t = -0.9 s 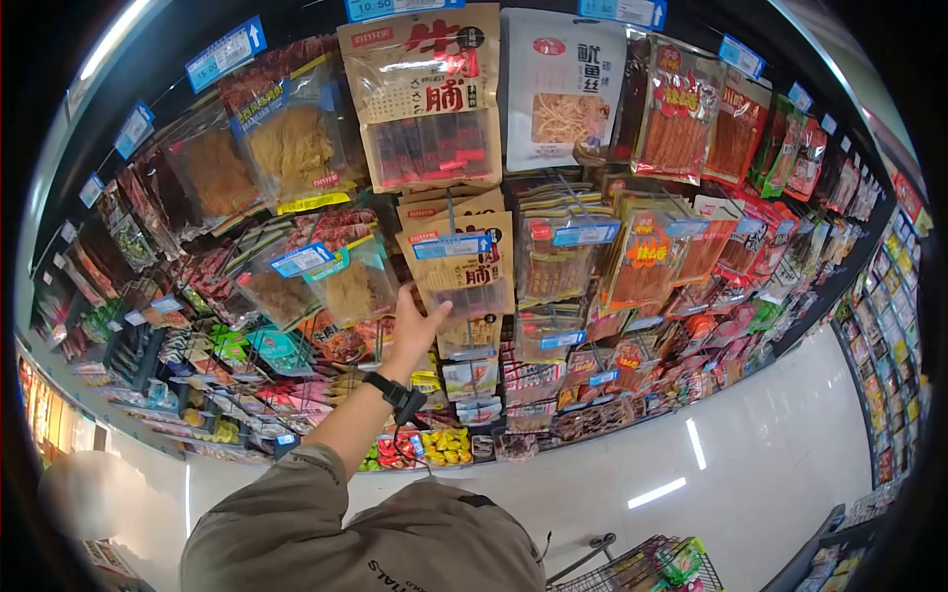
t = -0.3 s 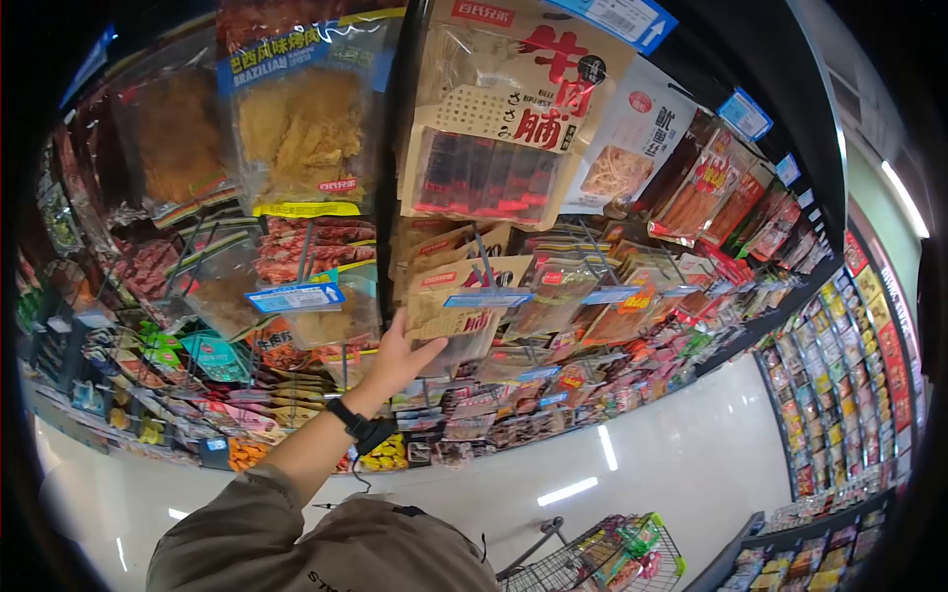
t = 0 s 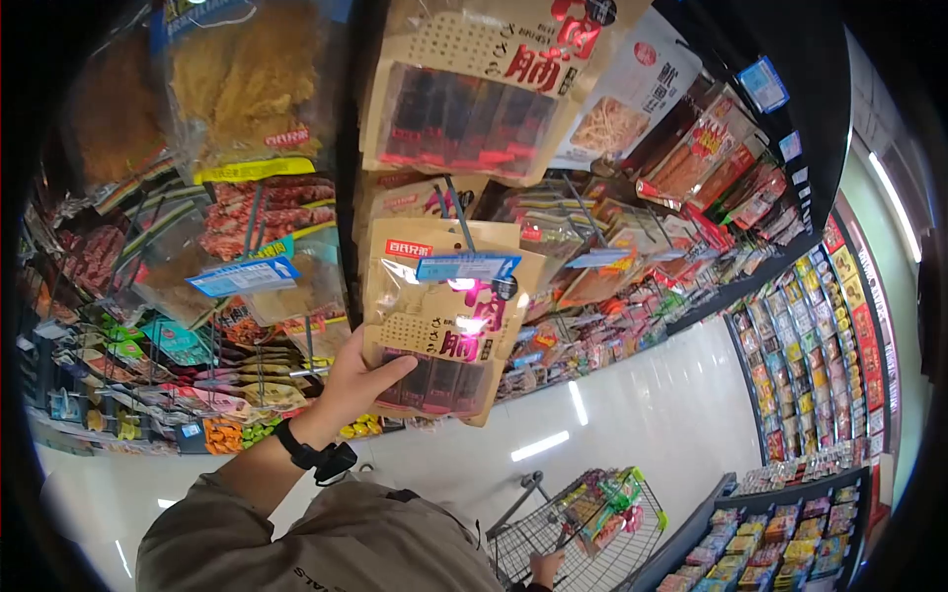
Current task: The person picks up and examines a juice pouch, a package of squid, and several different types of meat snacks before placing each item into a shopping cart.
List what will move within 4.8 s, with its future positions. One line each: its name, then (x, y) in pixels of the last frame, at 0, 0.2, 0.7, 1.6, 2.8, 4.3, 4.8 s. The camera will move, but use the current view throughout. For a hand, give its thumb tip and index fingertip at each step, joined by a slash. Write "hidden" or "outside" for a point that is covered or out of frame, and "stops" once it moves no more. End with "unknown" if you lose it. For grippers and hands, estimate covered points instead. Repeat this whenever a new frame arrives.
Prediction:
tan and pink beef jerky pack: (438, 329) (456, 351) (550, 408) (575, 390) (570, 397) (661, 449) (671, 438)
tan and pink beef jerky pack: (465, 323) (491, 352) (563, 408) (686, 433) (690, 461) hidden hidden
left hand: (411, 363)/(405, 322) (427, 392)/(419, 348) (546, 450)/(542, 417) (589, 413)/(613, 427) (549, 389)/(541, 362) (649, 463)/(648, 427) (664, 451)/(659, 417)
right hand: (531, 548)/(562, 549) (551, 524)/(583, 510) (559, 462)/(571, 424) (664, 448)/(637, 429) (681, 464)/(660, 449) (663, 478)/(659, 455) (668, 462)/(667, 449)

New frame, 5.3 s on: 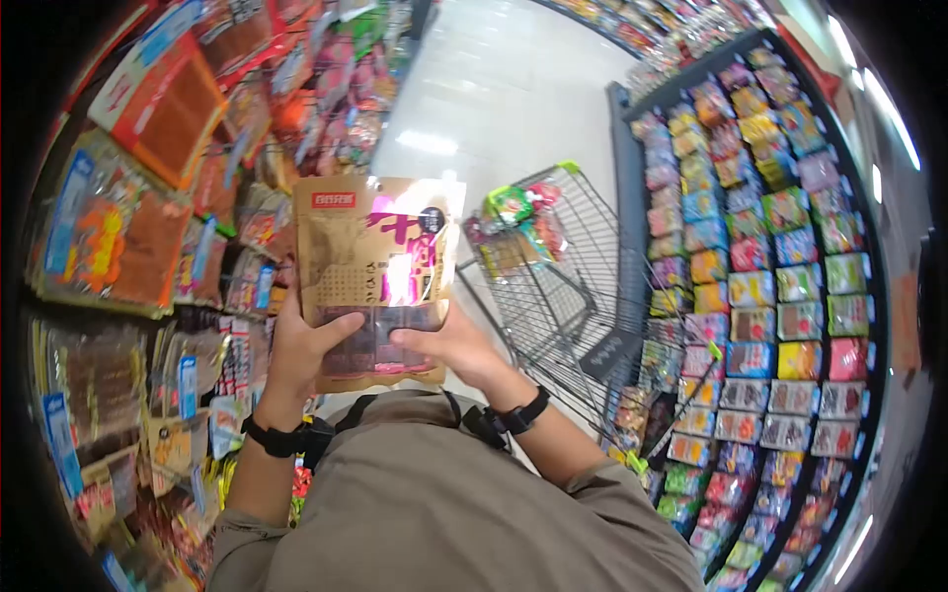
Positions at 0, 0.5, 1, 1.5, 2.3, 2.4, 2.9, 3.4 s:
tan and pink beef jerky pack: (376, 281) (547, 261) (590, 253) (551, 227) (563, 230) (563, 226) (558, 223) (565, 230)
left hand: (363, 316)/(338, 263) (367, 243)/(380, 234) (385, 202)/(392, 210) (406, 218)/(410, 227) (424, 232)/(427, 236) (426, 234)/(429, 240) (436, 244)/(439, 248) (433, 253)/(438, 258)
right hand: (395, 338)/(399, 291) (549, 297)/(551, 285) (599, 255)/(589, 254) (564, 221)/(554, 224) (588, 235)/(569, 237) (581, 232)/(566, 229) (572, 230)/(559, 231) (590, 242)/(571, 240)

